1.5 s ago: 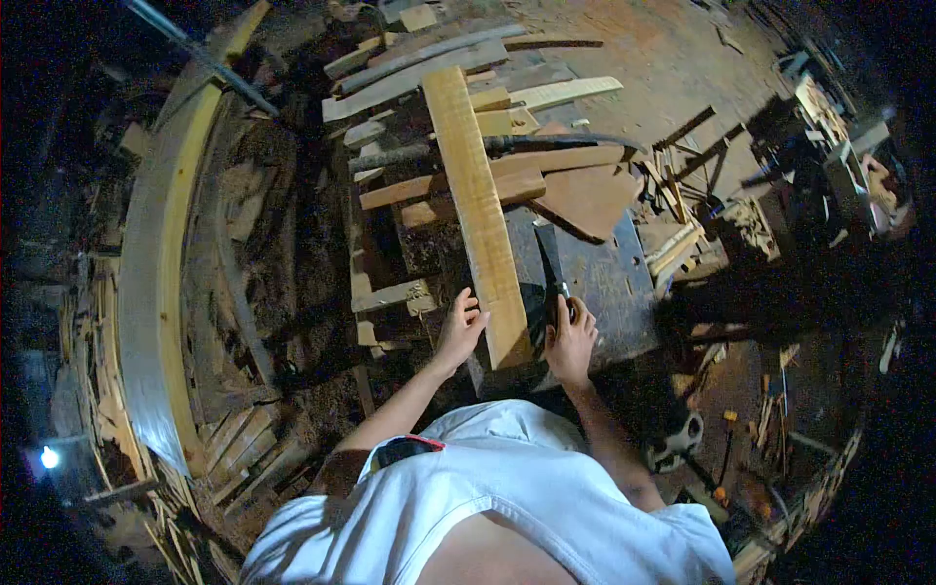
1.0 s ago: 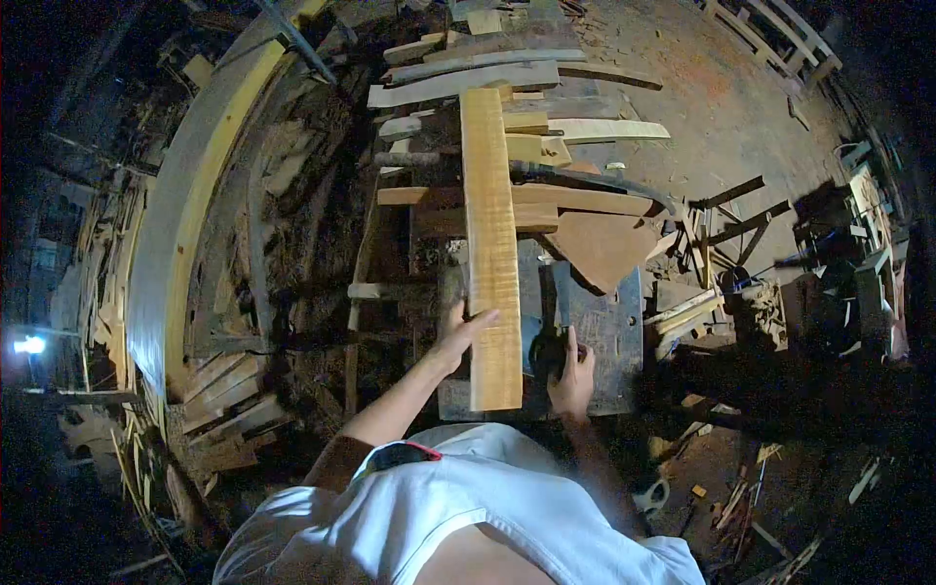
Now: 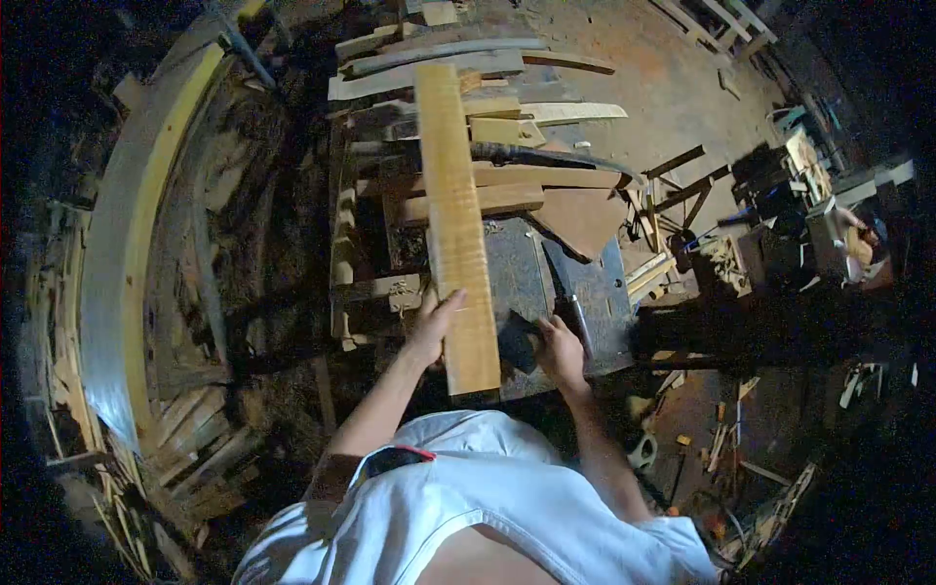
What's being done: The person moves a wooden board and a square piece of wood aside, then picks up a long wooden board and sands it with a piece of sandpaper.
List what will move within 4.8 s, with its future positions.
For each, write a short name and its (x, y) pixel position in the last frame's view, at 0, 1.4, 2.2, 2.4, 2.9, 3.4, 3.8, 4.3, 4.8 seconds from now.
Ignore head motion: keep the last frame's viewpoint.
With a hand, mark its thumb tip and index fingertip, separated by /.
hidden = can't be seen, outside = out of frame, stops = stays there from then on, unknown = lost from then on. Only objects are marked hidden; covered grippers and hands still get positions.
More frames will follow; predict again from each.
long golden wooden board: (455, 219) (481, 222) (478, 219) (467, 216) (463, 210) (457, 214) stops
dark sandpaper sheet: (519, 341) (609, 291) stops
square brown wood piece: (579, 219) (579, 219) (587, 224) (597, 250) (559, 311) (500, 325) (502, 327) (503, 322) (498, 311)
left hand: (460, 292)/(456, 278) (503, 326)/(460, 293) (507, 328)/(460, 285) (477, 317)/(440, 271) (468, 271)/(445, 242) (477, 363)/(477, 338) (484, 384)/(509, 377) (485, 375)/(507, 366) (486, 342)/(479, 325)
right hand: (535, 336)/(539, 323) (592, 305)/(611, 283) (637, 214)/(632, 220) (655, 255)/(647, 255) (633, 319)/(621, 307) (596, 304)/(574, 297) (605, 303)/(574, 263) (600, 300)/(571, 261) (576, 276)/(541, 287)

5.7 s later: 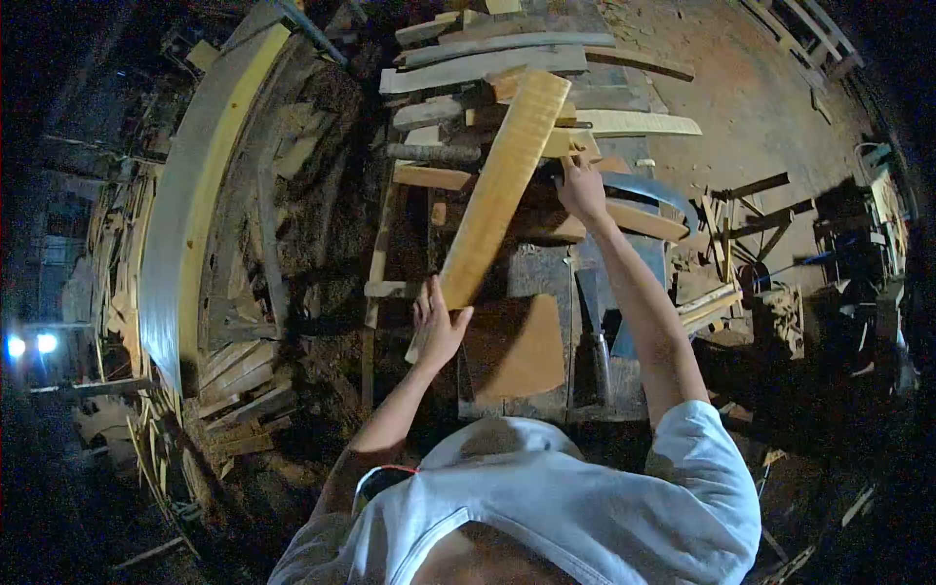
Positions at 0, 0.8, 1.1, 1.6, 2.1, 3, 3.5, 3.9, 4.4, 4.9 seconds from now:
long golden wooden board: (494, 205) (464, 109) (499, 96) (526, 116) (546, 233) (464, 322) (403, 334) (344, 338) (318, 351) (276, 361)
dark sandpaper sheet: (645, 335) (645, 335) (645, 335) (645, 335) (642, 336) (553, 258) (516, 250) (397, 330) (417, 293) (468, 256)
long-handled curved billhook: (548, 170) (568, 182) (550, 255) (547, 283) (539, 280) stops
left hand: (467, 308)/(435, 275) (388, 157)/(369, 171) (455, 101)/(433, 109) (496, 110)/(467, 119) (482, 258)/(457, 263) (299, 330)/(358, 331) (286, 362)/(311, 327) (181, 382)/(199, 356) (180, 392)/(193, 359) (164, 385)/(167, 363)
right hand: (560, 179)/(565, 158) (570, 184)/(561, 161) (572, 263)/(558, 247) (562, 292)/(548, 277) (615, 343)/(649, 321) (536, 303)/(539, 275) (516, 303)/(502, 272) (410, 383)/(386, 345) (419, 339)/(408, 301) (441, 304)/(445, 267)

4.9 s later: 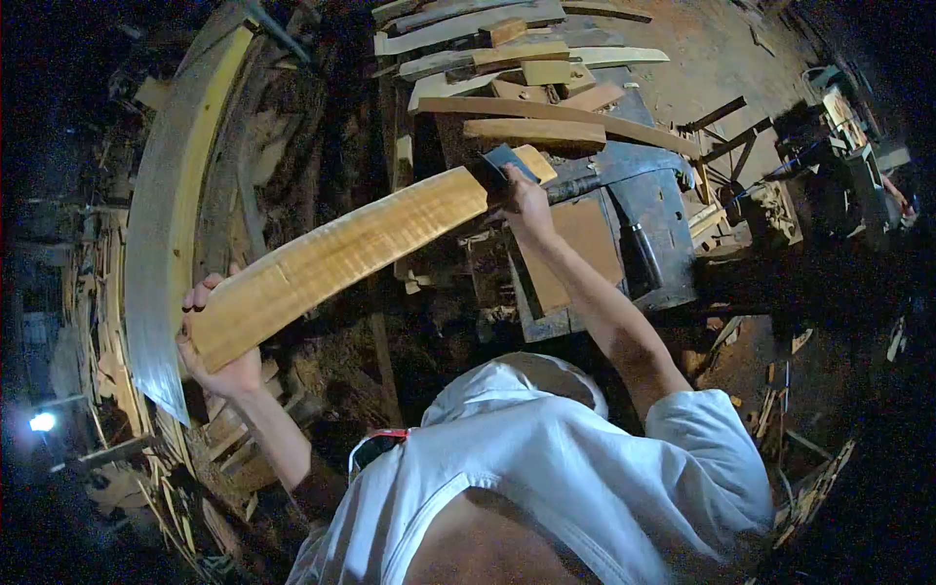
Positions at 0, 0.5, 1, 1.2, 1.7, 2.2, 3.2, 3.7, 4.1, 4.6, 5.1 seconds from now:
long golden wooden board: (366, 241) (363, 239) (378, 229) (382, 227) (375, 238) (378, 236) (379, 245) (385, 249) (390, 260) (396, 253) (390, 252)
dark sandpaper sheet: (507, 168) (508, 176) (513, 174) (543, 152) (502, 154) (435, 181) (495, 163) (524, 150) (526, 146) (528, 163) (525, 176)
left hand: (184, 332)/(189, 305) (195, 309)/(193, 290) (182, 304)/(185, 282) (185, 307)/(189, 286) (176, 313)/(191, 275) (174, 325)/(186, 286) (189, 332)/(199, 299) (187, 344)/(198, 303) (206, 369)/(215, 315) (201, 361)/(211, 327) (200, 361)/(210, 324)
right hand: (498, 208)/(498, 169) (513, 197)/(503, 179) (523, 202)/(516, 174) (534, 189)/(532, 161) (507, 194)/(499, 164) (453, 226)/(444, 181) (479, 186)/(471, 181) (506, 177)/(512, 164) (512, 166)/(513, 157) (529, 188)/(524, 170) (533, 207)/(525, 177)

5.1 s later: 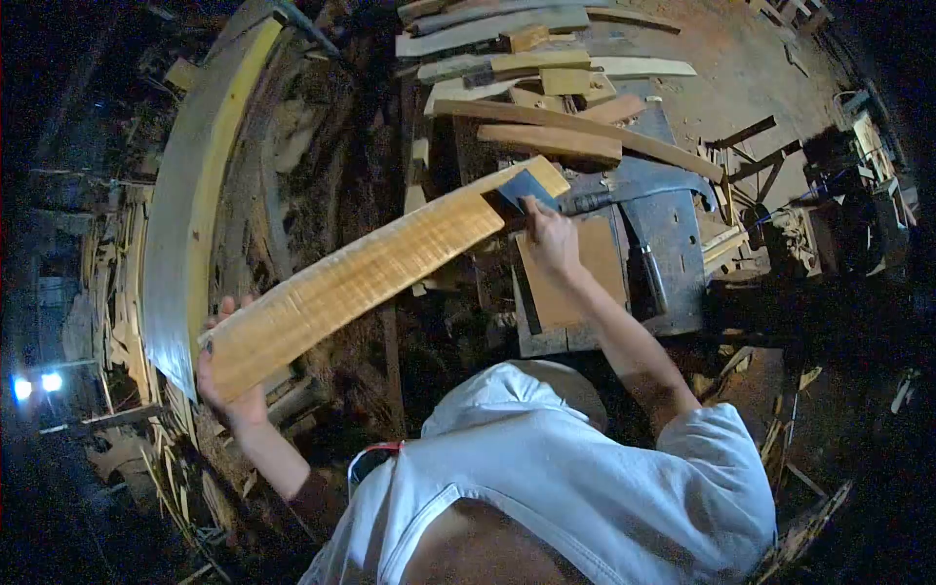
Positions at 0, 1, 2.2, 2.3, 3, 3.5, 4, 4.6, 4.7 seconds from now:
long golden wooden board: (383, 263) (379, 265) (366, 284) (368, 282) (369, 293) (367, 289) (366, 277) (360, 288) (350, 296)
dark sandpaper sheet: (526, 193) (533, 181) (487, 173) (456, 191) (533, 159) (517, 184) (491, 210) (466, 201) (408, 255)
left hand: (200, 353)/(211, 320) (199, 347)/(213, 314) (206, 356)/(216, 328) (206, 359)/(217, 330) (213, 376)/(223, 346) (211, 367)/(217, 338) (198, 374)/(198, 334) (208, 372)/(206, 346) (210, 372)/(210, 350)
right hand: (539, 222)/(532, 191) (531, 214)/(526, 187) (482, 195)/(481, 189) (475, 218)/(466, 197) (533, 178)/(530, 171) (530, 205)/(526, 182) (510, 245)/(502, 215) (481, 256)/(468, 211) (450, 291)/(423, 259)

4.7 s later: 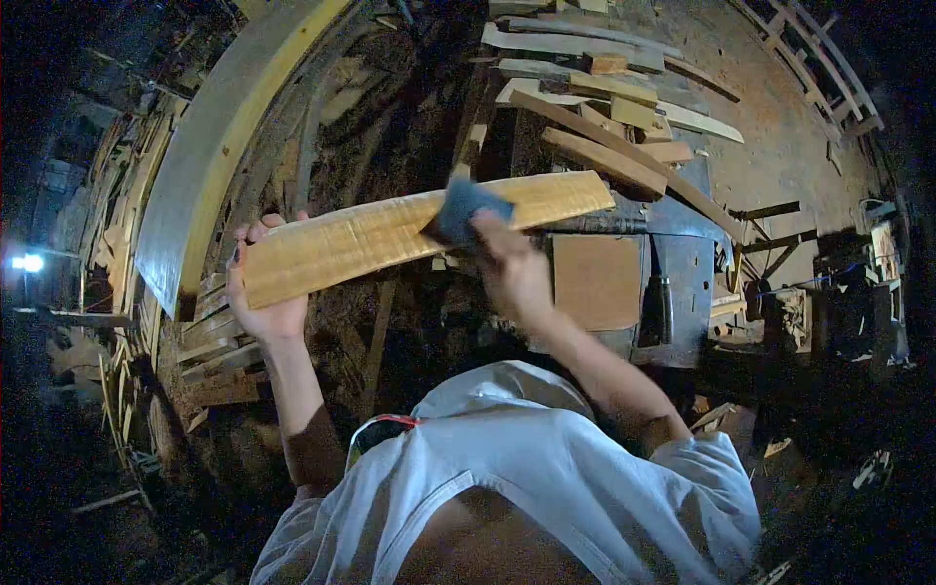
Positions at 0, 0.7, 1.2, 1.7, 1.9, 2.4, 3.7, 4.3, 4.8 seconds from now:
long golden wooden board: (417, 227) (423, 228) (431, 226) (446, 228) (450, 235) (430, 228) (390, 230) (405, 204) (420, 192)
dark sandpaper sheet: (472, 212) (536, 199) (550, 201) (522, 198) (536, 184) (538, 172) (476, 189) (380, 234) (388, 219)
left hand: (234, 259)/(241, 236) (235, 264)/(239, 237) (236, 263)/(238, 236) (238, 268)/(240, 245) (239, 288)/(243, 256) (227, 267)/(241, 223) (238, 250)/(251, 203) (236, 236)/(243, 216) (232, 223)/(241, 202)
right hand: (500, 258)/(487, 220) (536, 247)/(533, 216) (550, 244)/(549, 214) (534, 251)/(531, 209) (549, 244)/(543, 196) (548, 183)/(528, 183) (485, 241)/(481, 202) (426, 271)/(405, 239) (435, 254)/(420, 225)

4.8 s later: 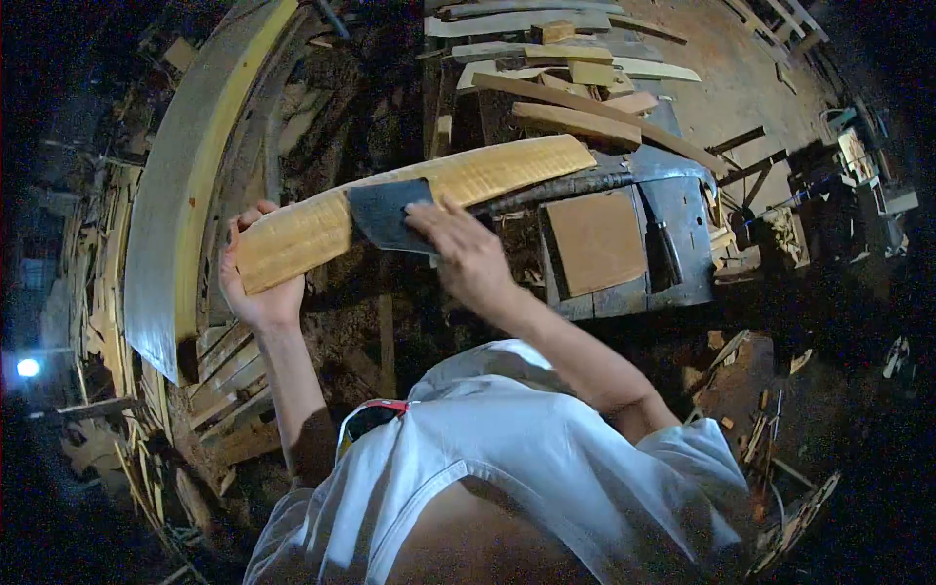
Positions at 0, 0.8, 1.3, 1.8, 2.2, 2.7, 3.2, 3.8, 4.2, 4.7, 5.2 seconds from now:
long golden wooden board: (424, 178) (407, 193) (404, 201) (413, 201) (418, 205) (418, 193) (411, 198) stops
dark sandpaper sheet: (393, 215) (447, 175) (422, 176) (421, 163) (468, 146) (310, 209) (333, 192) (360, 226) (358, 235) (334, 221) (275, 238)
left hand: (229, 253)/(234, 228) (227, 244)/(232, 220) (232, 247)/(237, 229) (235, 241)/(258, 204) (245, 247)/(277, 223) (223, 237)/(252, 194) (232, 244)/(259, 217) (237, 245)/(262, 224) (235, 240)/(261, 214) (234, 249)/(261, 212) (232, 253)/(259, 223)
right hand: (448, 240)/(429, 214) (485, 213)/(465, 178) (457, 210)/(443, 175) (450, 208)/(451, 176) (477, 167)/(479, 158) (320, 253)/(298, 219) (356, 229)/(331, 195) (387, 256)/(352, 222) (389, 270)/(355, 243) (367, 263)/(335, 230) (298, 277)/(272, 246)

